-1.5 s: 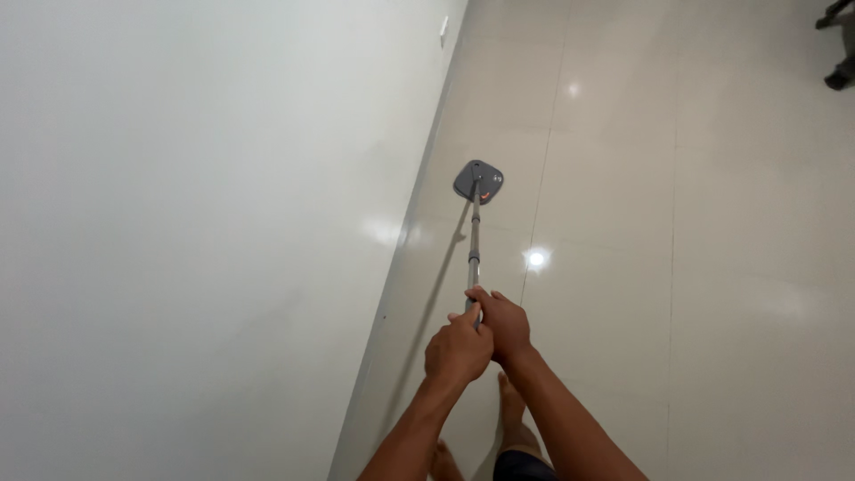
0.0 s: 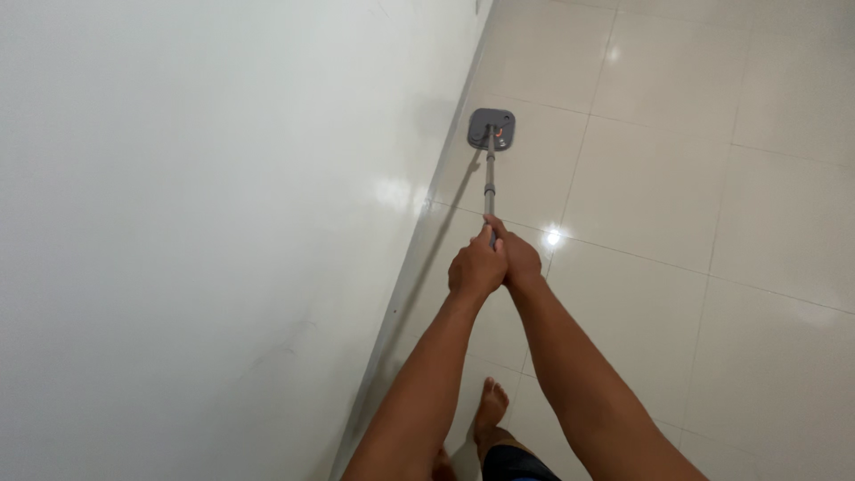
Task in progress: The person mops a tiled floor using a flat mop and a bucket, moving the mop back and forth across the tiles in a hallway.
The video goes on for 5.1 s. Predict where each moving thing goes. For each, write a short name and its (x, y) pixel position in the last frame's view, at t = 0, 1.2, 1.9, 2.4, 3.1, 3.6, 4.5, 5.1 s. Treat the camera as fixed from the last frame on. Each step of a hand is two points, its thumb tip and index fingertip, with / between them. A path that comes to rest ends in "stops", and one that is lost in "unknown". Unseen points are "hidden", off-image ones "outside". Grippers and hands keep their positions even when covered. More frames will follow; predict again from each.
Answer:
gray flat mop with telescopic handle: (490, 159) (512, 161) (510, 152) (499, 156) (523, 177) (523, 176) (503, 128) (510, 178)
left hand: (499, 242)/(489, 227) (512, 280)/(503, 247) (503, 260)/(496, 230) (507, 257)/(495, 229) (526, 265)/(521, 262) (530, 275)/(522, 274) (506, 193)/(503, 195) (523, 256)/(521, 254)
right hand: (483, 241)/(485, 216) (477, 249)/(498, 228) (500, 215)/(481, 229) (503, 214)/(484, 225) (493, 257)/(496, 254) (495, 252)/(503, 256) (506, 246)/(526, 226) (484, 241)/(502, 226)

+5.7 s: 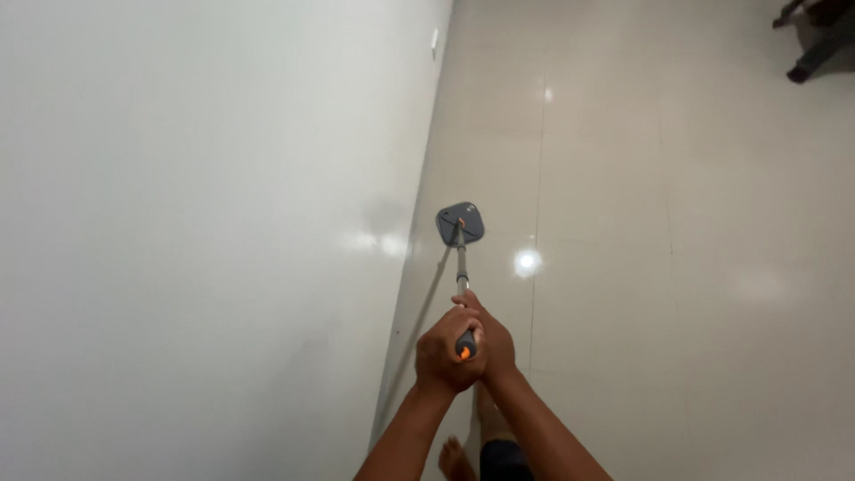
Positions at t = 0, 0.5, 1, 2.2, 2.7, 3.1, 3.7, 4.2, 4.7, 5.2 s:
gray flat mop with telescopic handle: (461, 251) (451, 229) (430, 211) (464, 264) (462, 237) (447, 240) (475, 270) (486, 292) (479, 257) (472, 250)
left hand: (471, 329)/(474, 329) (471, 325)/(473, 319) (428, 283)/(431, 275) (471, 380)/(471, 363) (468, 326)/(471, 314) (468, 342)/(469, 330) (488, 415)/(489, 393) (487, 438)/(490, 417) (475, 364)/(481, 348) (483, 358)/(484, 346)
right hand: (458, 324)/(464, 295) (458, 339)/(472, 295) (462, 360)/(477, 329) (443, 342)/(451, 325) (466, 376)/(484, 340) (466, 347)/(477, 312) (456, 370)/(475, 365) (456, 390)/(475, 392) (473, 397)/(484, 348) (490, 396)/(504, 356)

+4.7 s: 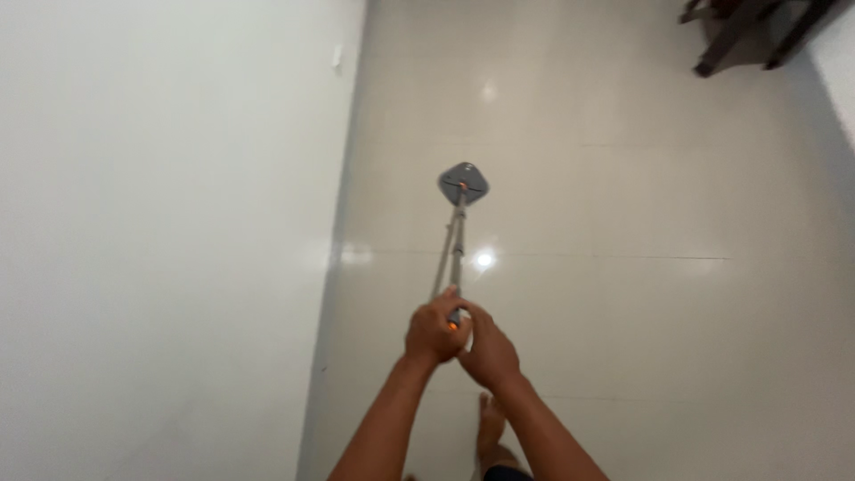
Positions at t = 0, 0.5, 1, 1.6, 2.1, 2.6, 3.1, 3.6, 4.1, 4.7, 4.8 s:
gray flat mop with telescopic handle: (461, 218) (455, 210) (464, 241) (470, 257) (471, 224) (457, 229) (481, 266) (490, 271) (491, 237) (488, 275) (496, 276)
left hand: (462, 317)/(467, 302) (468, 311)/(469, 301) (477, 359)/(478, 350) (475, 393)/(477, 382) (448, 317)/(453, 309) (469, 340)/(470, 325) (491, 414)/(498, 399) (488, 417)/(491, 404) (482, 331)/(484, 324) (504, 404)/(502, 372) (507, 430)/(510, 397)
right hand: (460, 349)/(468, 304) (476, 348)/(487, 311) (463, 296)/(451, 300) (446, 345)/(454, 343) (466, 373)/(477, 337) (471, 347)/(482, 315) (458, 363)/(481, 361) (462, 362)/(468, 356) (492, 432)/(498, 404) (505, 395)/(515, 348) (504, 391)/(494, 352)

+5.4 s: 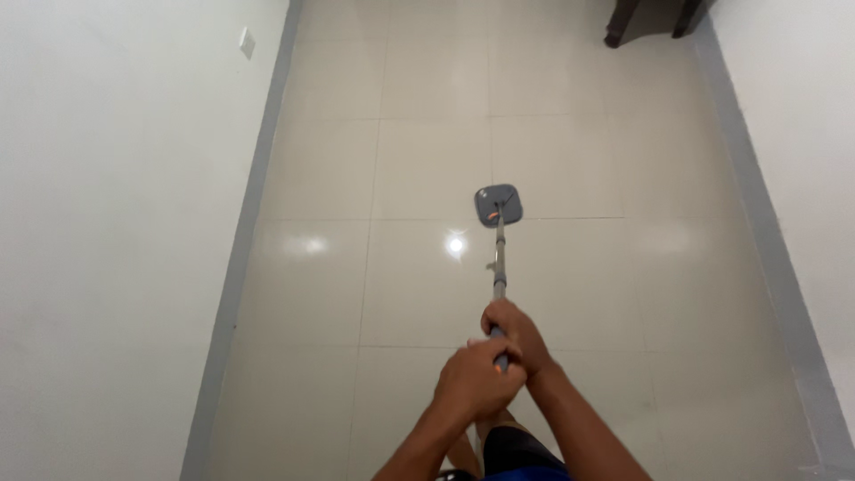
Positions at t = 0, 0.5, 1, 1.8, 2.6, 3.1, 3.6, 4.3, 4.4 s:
gray flat mop with telescopic handle: (500, 242) (488, 227) (486, 226) (492, 243) (497, 232) (495, 237) (496, 255) (498, 239) (497, 248)
left hand: (515, 369)/(517, 356) (497, 352)/(500, 343) (507, 344)/(508, 334) (509, 352)/(509, 346) (517, 337)/(515, 333) (521, 336)/(523, 333) (516, 386)/(519, 381) (530, 390)/(523, 365) (531, 375)/(525, 364)
right hand: (475, 339)/(494, 333) (461, 323)/(474, 314) (486, 313)/(482, 302) (485, 325)/(485, 314) (481, 305)/(494, 307) (490, 318)/(499, 307) (483, 355)/(500, 345) (477, 344)/(506, 339) (482, 340)/(505, 338)

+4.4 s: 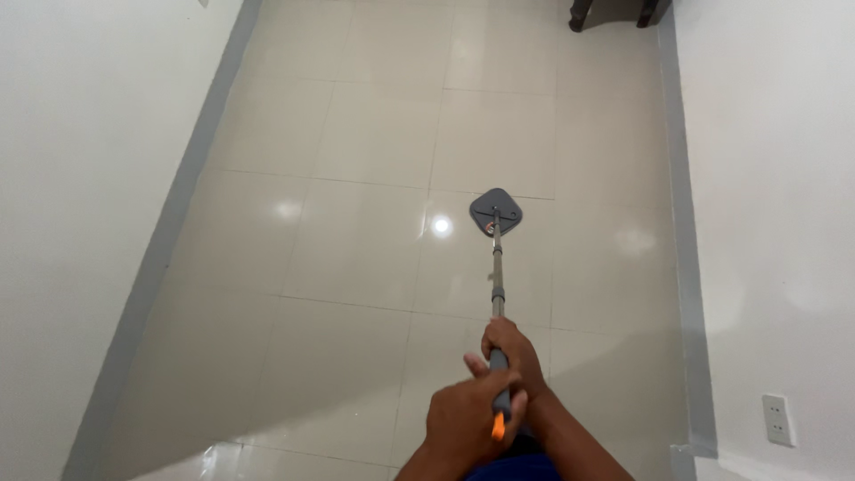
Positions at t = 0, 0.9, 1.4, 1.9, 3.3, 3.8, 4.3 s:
gray flat mop with telescopic handle: (497, 253) (497, 298) (493, 287) (499, 304) (459, 273) (466, 280) (454, 266)
left hand: (523, 400)/(516, 386) (544, 414)/(535, 411) (542, 430)/(531, 429) (555, 466)/(547, 468) (501, 412)/(496, 409) (520, 429)/(515, 425) (492, 408)/(488, 404)
right hand: (470, 350)/(495, 350) (485, 365)/(488, 343) (480, 370)/(499, 372) (483, 387)/(496, 387) (441, 356)/(456, 352) (450, 388)/(470, 381) (443, 355)/(450, 351)

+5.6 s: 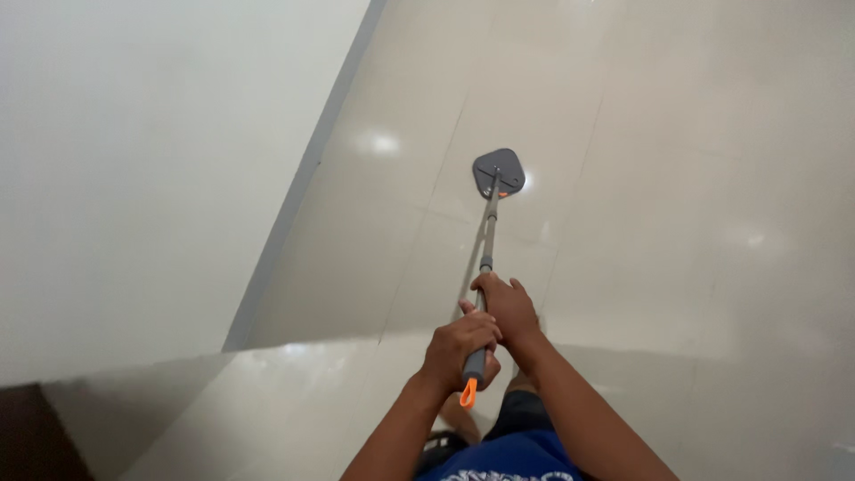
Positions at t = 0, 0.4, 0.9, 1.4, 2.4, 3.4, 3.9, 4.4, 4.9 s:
gray flat mop with telescopic handle: (492, 219) (491, 209) (494, 197) (480, 212) (500, 176) (483, 192) (489, 202) (490, 186) (494, 177)
left hand: (488, 357)/(491, 351) (494, 346)/(495, 335) (497, 329)/(502, 322) (496, 336)/(495, 330) (507, 310)/(503, 299) (485, 303)/(484, 298) (480, 331)/(480, 324) (487, 311)/(485, 304) (494, 283)/(494, 274)
right hand: (464, 304)/(480, 288) (460, 294)/(479, 286) (486, 273)/(484, 277) (470, 282)/(481, 267) (470, 266)/(485, 255) (463, 255)/(470, 241) (460, 267)/(476, 248) (465, 262)/(474, 249) (477, 241)/(477, 240)

